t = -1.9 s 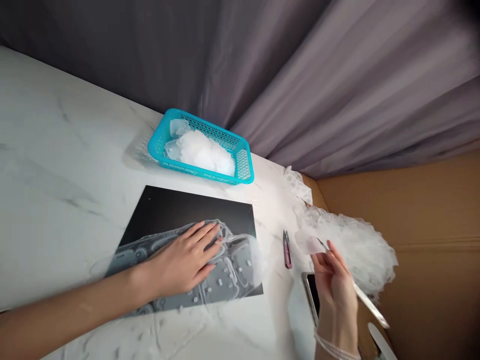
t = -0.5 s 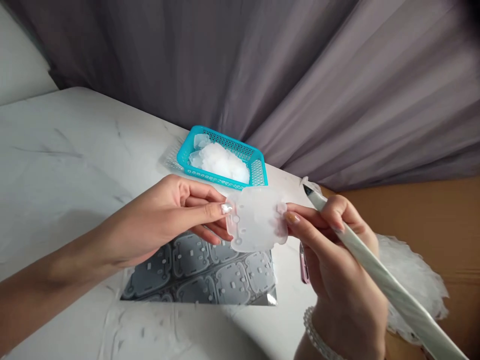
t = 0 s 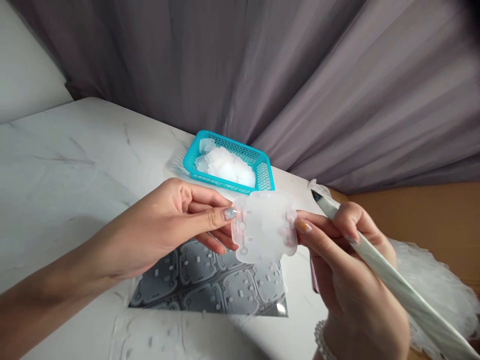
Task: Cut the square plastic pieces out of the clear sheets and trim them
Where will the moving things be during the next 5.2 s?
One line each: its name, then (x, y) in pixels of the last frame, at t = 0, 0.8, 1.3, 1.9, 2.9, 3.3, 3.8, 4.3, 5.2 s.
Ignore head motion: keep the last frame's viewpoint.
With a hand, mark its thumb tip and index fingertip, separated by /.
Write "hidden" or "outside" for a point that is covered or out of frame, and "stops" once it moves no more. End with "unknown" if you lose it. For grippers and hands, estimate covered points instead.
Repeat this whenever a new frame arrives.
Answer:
white craft knife: (383, 270) (408, 273) (380, 275) (349, 286) (309, 344) (296, 352) outside outside (408, 268)
clear molded plastic sheet: (199, 287) (199, 287) (199, 287) (199, 287) (200, 281) (198, 282) (197, 283) (198, 272) (203, 289)
translucent square plastic piece: (264, 227) (250, 237) (252, 241) (256, 224) hidden hidden hidden hidden hidden
translucent square plastic piece: (269, 280) (269, 280) (269, 280) (269, 280) (269, 280) (269, 280) (269, 280) (326, 291) (283, 229)
left hand: (249, 215)/(247, 228) (218, 169)/(271, 217) (223, 176)/(268, 219) (225, 187)/(249, 203) (246, 318)/(255, 289) (246, 318)/(254, 289) (244, 316)/(253, 287) (241, 316)/(254, 290) (249, 219)/(250, 231)
right hand: (299, 219)/(345, 239) (335, 212)/(377, 253) (296, 219)/(333, 242) (271, 219)/(308, 245) (276, 295)/(268, 289) (267, 297)/(259, 293) (264, 304)/(255, 287) (352, 307)/(345, 295) (384, 211)/(335, 196)

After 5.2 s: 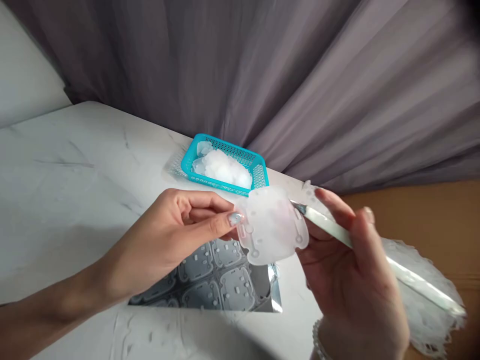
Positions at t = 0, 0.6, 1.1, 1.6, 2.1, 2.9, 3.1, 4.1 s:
white craft knife: (375, 256) (384, 271) (384, 268) hidden hidden hidden hidden (309, 254)
translucent square plastic piece: (271, 225) (269, 238) (264, 233) (284, 252) (312, 266) (317, 244) (300, 231) (222, 169)
left hand: (241, 217)/(243, 228) (238, 221)/(245, 230) (246, 237)/(243, 236) (272, 231)/(272, 252) unknown
right hand: (358, 208)/(317, 196) (305, 234)/(351, 255) (302, 229)/(348, 255) (392, 284)/(429, 312) (440, 309)/(462, 320) unknown

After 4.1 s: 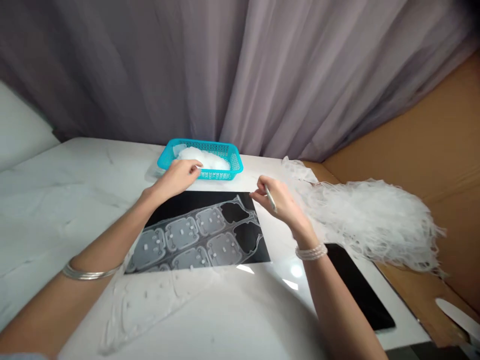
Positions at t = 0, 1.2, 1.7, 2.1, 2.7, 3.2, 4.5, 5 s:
white craft knife: (270, 198) (286, 207) (248, 243) (239, 251) (240, 268) (240, 255) (321, 214) (314, 214)
clear molded plastic sheet: (186, 250) (191, 228) stops
translucent square plastic piece: (223, 249) (223, 249) (223, 249) (223, 249) (223, 249) (223, 249) (283, 200) (273, 200)
left hand: (198, 175)/(200, 168) (208, 233)/(214, 228) (206, 247)/(217, 233) stops
right hand: (255, 195)/(269, 195) (268, 188)/(266, 185) (223, 230)/(218, 234) (218, 233)/(215, 238) (222, 242)/(215, 241) (218, 234)/(214, 236) (301, 200)/(301, 192) (294, 198)/(295, 189)

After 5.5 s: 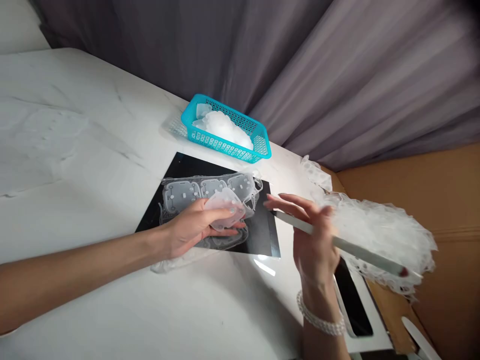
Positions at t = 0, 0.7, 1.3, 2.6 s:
white craft knife: (345, 245) (255, 217) (310, 242) (318, 232)
translucent square plastic piece: (225, 209) (225, 208) (229, 218) (239, 242)
left hand: (239, 208)/(244, 208) (248, 222)/(241, 232) (246, 215)/(251, 215) (259, 245)/(258, 218)
right hand: (323, 208)/(275, 200) (261, 220)/(254, 220) (254, 230)/(248, 231) (274, 221)/(262, 227)

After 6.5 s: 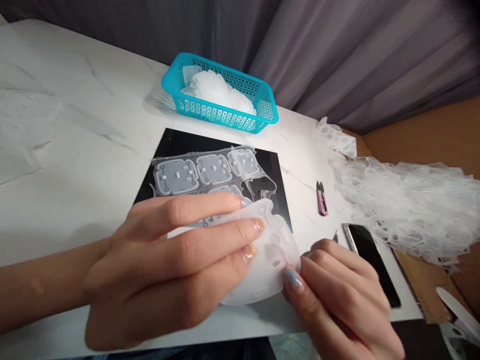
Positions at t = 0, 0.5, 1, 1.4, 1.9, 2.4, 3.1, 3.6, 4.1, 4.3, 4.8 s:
white craft knife: (317, 331) (310, 324) (342, 211) (323, 205) (334, 192) outside (294, 192) (330, 190) (273, 235) (269, 235) (267, 243)
translucent square plastic piece: (249, 256) (245, 259) (242, 200) (241, 198) (257, 184) hidden hidden hidden hidden hidden hidden

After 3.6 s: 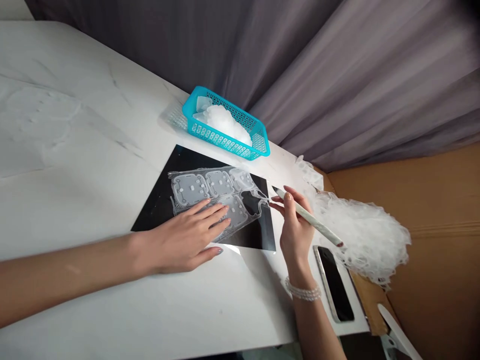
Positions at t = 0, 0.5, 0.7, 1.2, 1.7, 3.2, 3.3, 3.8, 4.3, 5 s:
white craft knife: (307, 216) (267, 249) (263, 249) (262, 255) (242, 273) (301, 212) (302, 214) (321, 223) (307, 234) (313, 223)
translucent square plastic piece: (234, 212) (234, 212) (234, 212) (234, 212) (234, 212) (248, 207) (249, 208) (262, 197) (244, 211) (247, 216)
left hand: (221, 246)/(231, 221) (216, 240)/(219, 219) (214, 242)/(218, 222) (212, 240)/(218, 219) (206, 244)/(217, 221) (235, 199)/(247, 204) (236, 199)/(246, 204) (222, 190)/(230, 186) (214, 184)/(246, 200) (213, 186)/(247, 198)
right hand: (289, 196)/(283, 189) (235, 224)/(226, 223) (232, 222)/(223, 220) (228, 223)/(222, 228) (226, 230)/(217, 218) (288, 199)/(283, 193) (289, 199)/(282, 193) (294, 200)/(287, 189) (336, 211)/(265, 206) (268, 208)/(288, 216)

